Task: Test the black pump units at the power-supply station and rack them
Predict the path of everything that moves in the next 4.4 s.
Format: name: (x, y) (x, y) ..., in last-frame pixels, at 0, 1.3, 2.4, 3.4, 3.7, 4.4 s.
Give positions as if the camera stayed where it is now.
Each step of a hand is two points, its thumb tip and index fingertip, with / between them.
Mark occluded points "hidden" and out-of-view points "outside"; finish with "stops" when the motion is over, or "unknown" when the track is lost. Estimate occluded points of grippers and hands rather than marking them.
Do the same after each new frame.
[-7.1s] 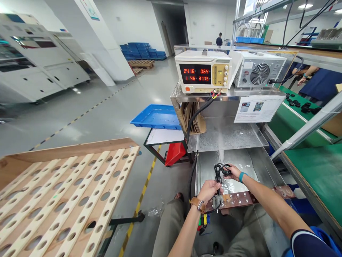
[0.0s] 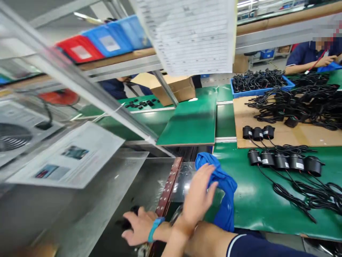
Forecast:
black pump with cable: hidden outside outside (106, 252) (123, 240) (128, 235)
black round pump cover: (130, 218) (92, 256) outside (128, 227) (137, 224) (141, 222)
left hand: (213, 185)/(215, 171) outside outside outside outside (125, 247)/(133, 250)
right hand: (122, 237)/(124, 214) (81, 251)/(90, 249) outside (122, 235)/(124, 228) (130, 233)/(131, 228) (135, 229)/(135, 224)

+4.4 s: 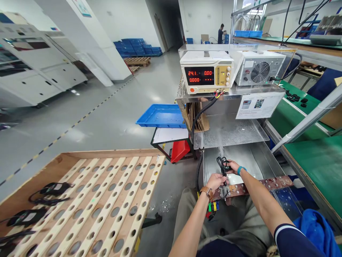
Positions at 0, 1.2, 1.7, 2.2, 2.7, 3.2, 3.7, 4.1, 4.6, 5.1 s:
black pump with cable: (226, 166) (226, 166) (226, 166) (226, 166) (226, 166) (225, 164) (227, 159) (231, 162) (235, 168) (236, 166)
left hand: (230, 177)/(227, 182) (230, 176)/(227, 181) (230, 177)/(226, 182) (230, 176)/(225, 181) (229, 177)/(225, 181) (227, 171)/(224, 176) (221, 168)/(222, 165) (234, 169)/(229, 159) (233, 178)/(240, 165) (232, 173)/(233, 167)

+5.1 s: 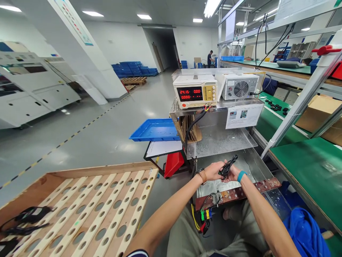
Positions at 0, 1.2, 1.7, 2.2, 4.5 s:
black pump with cable: (226, 171) (217, 169) (220, 171) (223, 175) (214, 167)
left hand: (223, 178)/(223, 172) (221, 168)/(213, 168) (221, 176)/(219, 171) (222, 179)/(223, 176) (216, 167)/(211, 163)

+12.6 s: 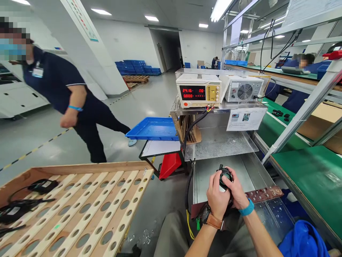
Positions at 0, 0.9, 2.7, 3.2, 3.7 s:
black pump with cable: (225, 181) (232, 172) (223, 179) stops
left hand: (223, 182)/(222, 171) (243, 230)/(243, 223) (221, 185)/(218, 191) stops
right hand: (225, 177)/(226, 169) (236, 173)/(232, 164) (221, 176)/(223, 174) (222, 176)/(222, 174) (221, 168)/(220, 171)

